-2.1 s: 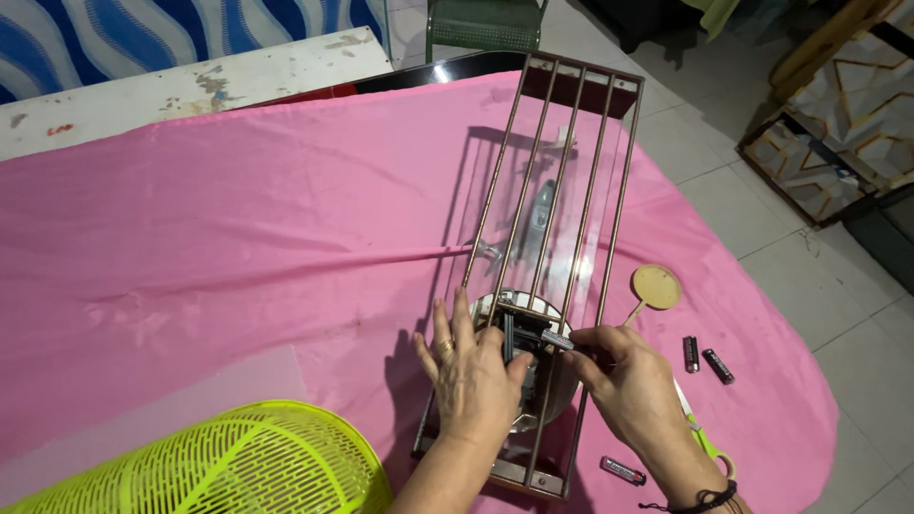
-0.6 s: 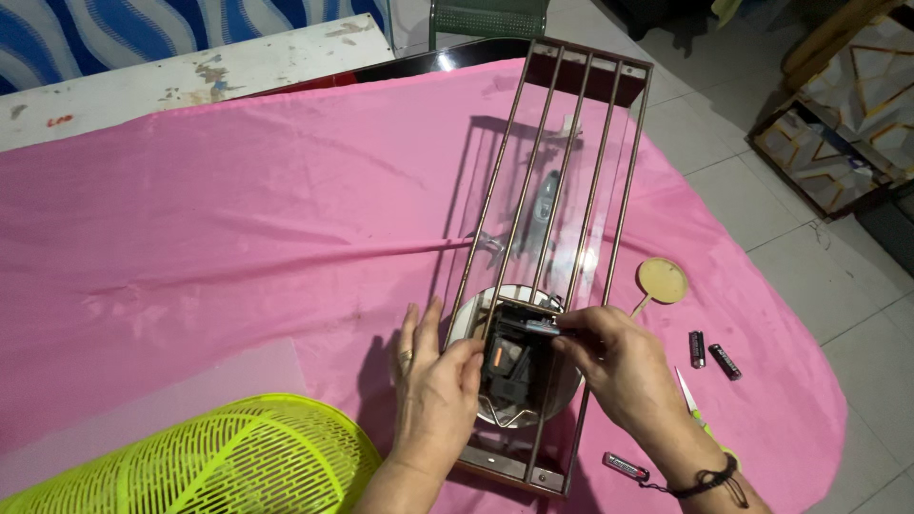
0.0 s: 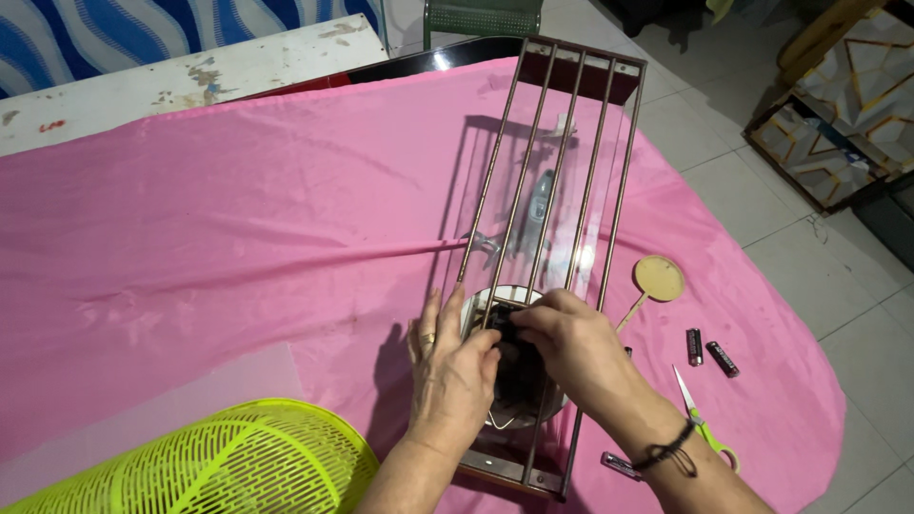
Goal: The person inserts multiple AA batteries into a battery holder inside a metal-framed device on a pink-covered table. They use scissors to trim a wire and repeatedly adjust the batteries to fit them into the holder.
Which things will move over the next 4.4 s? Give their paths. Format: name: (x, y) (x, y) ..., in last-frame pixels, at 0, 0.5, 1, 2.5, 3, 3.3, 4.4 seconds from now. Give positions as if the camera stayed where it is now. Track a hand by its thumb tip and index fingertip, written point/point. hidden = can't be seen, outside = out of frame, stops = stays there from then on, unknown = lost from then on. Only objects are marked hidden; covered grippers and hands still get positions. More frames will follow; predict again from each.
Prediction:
left hand: (494, 352)/(493, 335) (492, 351)/(490, 337) (494, 356)/(500, 333) (504, 329)/(452, 282) (490, 358)/(490, 339) (494, 361)/(493, 334) (491, 354)/(443, 309)
right hand: (525, 332)/(517, 315) (525, 329)/(516, 291) (577, 351)/(604, 295) (571, 342)/(596, 300) (548, 337)/(569, 307) (546, 339)/(574, 306) (500, 336)/(564, 284)

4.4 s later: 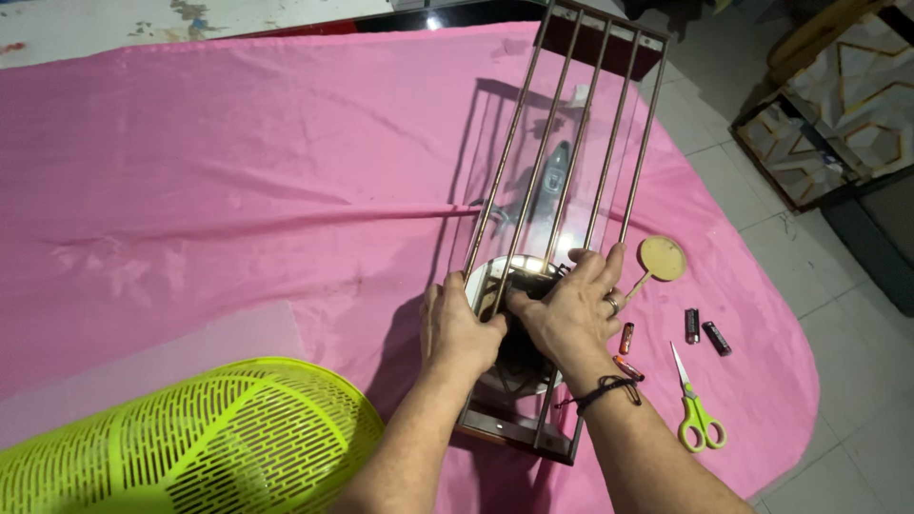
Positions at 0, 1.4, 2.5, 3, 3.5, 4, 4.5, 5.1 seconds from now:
left hand: (503, 319)/(455, 271) (503, 324)/(466, 274) (505, 323)/(467, 272) (507, 324)/(469, 268) (507, 326)/(468, 269) (503, 329)/(467, 267) (506, 326)/(467, 267) (536, 310)/(532, 273)
right hand: (513, 301)/(581, 253) (517, 294)/(559, 245) (520, 298)/(505, 275) (524, 301)/(536, 257) (524, 307)/(527, 235) (509, 292)/(553, 236) (528, 307)/(523, 282) (574, 283)/(574, 274)

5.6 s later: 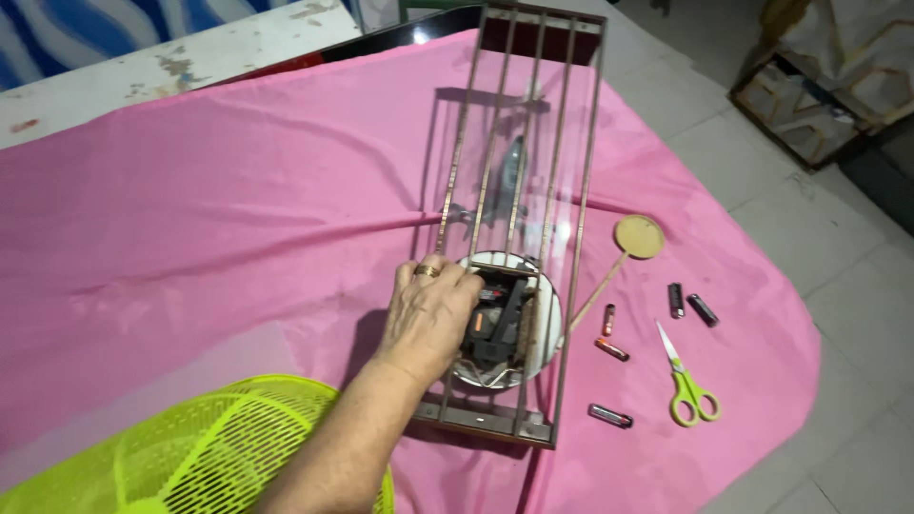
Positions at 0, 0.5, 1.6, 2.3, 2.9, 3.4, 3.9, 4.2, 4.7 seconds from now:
left hand: (463, 302)/(471, 294) (456, 308)/(467, 297) (466, 306)/(485, 298) (458, 307)/(483, 281) (464, 307)/(478, 291) (464, 298)/(477, 279) (473, 305)/(492, 296) (481, 293)/(498, 275) (475, 309)/(485, 303)
right hand: (582, 421)/(574, 388) (597, 434)/(586, 405) (541, 341)/(554, 312) (542, 344)/(558, 312) (541, 335)/(574, 281) (538, 339)/(572, 282) stops

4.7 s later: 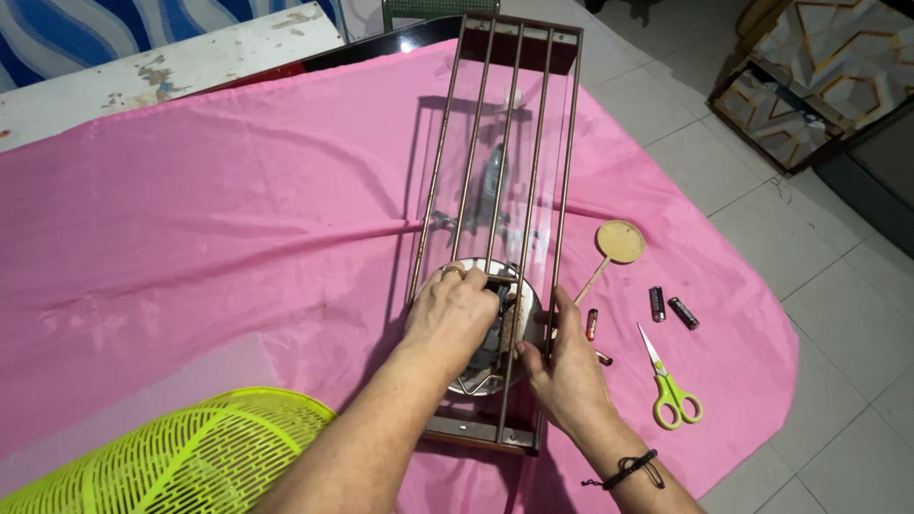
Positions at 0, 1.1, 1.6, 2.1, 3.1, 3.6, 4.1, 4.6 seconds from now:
left hand: (466, 316)/(476, 309) (458, 333)/(462, 313) (454, 340)/(462, 312) (448, 341)/(465, 314) (451, 337)/(463, 311) (451, 327)/(457, 306) (460, 330)/(468, 304) (460, 325)/(481, 291)
right hand: (524, 345)/(562, 288) (518, 332)/(557, 279) (501, 323)/(531, 292) (466, 301)/(538, 289) (466, 301)/(545, 278) (510, 293)/(536, 277) (512, 305)/(529, 283) (504, 305)/(532, 280)

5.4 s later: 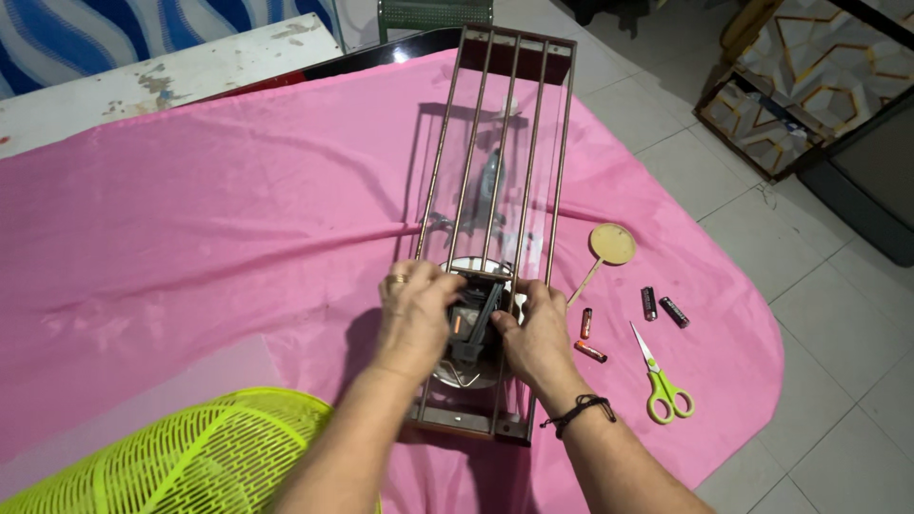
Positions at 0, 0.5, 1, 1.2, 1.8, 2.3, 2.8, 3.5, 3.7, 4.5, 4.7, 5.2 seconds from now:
black AA battery: (466, 298) hidden hidden hidden hidden (480, 294) (481, 288) hidden hidden hidden hidden hidden
left hand: (449, 300)/(462, 280) (465, 285)/(468, 269) (469, 288)/(471, 281) (465, 293)/(475, 291) (463, 304)/(474, 284) (442, 333)/(469, 297) (450, 324)/(460, 288) (468, 298)/(473, 287) (466, 293)/(469, 282) (459, 294)/(466, 293) (460, 297)/(464, 295) (465, 311)/(475, 288)

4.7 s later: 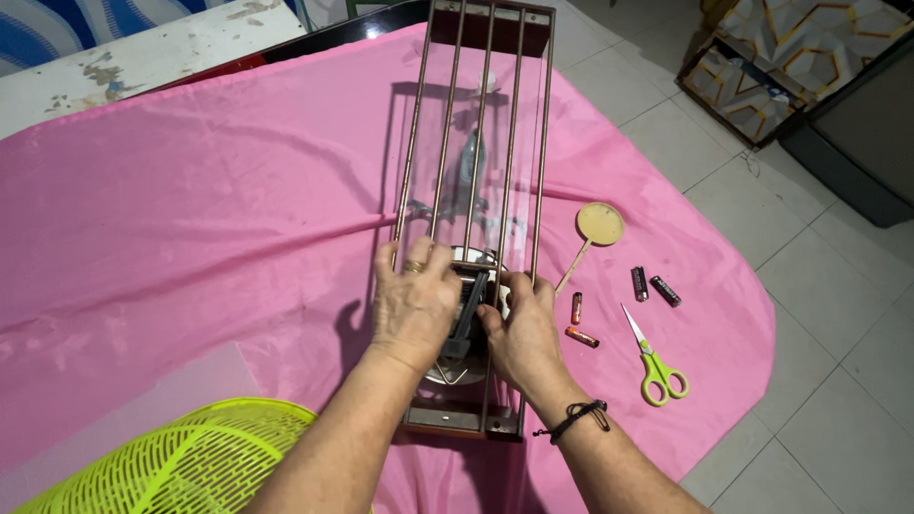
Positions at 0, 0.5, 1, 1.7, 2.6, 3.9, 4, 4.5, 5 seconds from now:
left hand: (442, 290)/(446, 288) (447, 305)/(457, 280) (477, 301)/(473, 277) (466, 311)/(475, 288) (460, 308)/(461, 279) (413, 323)/(397, 279) (415, 328)/(402, 286) (448, 316)/(435, 297) (455, 311)/(439, 293)
right hand: (485, 308)/(504, 276) (486, 308)/(508, 274) (487, 310)/(505, 277) (482, 312)/(510, 269) (482, 312)/(511, 269) (486, 313)/(490, 278) (486, 314)/(481, 275) stops

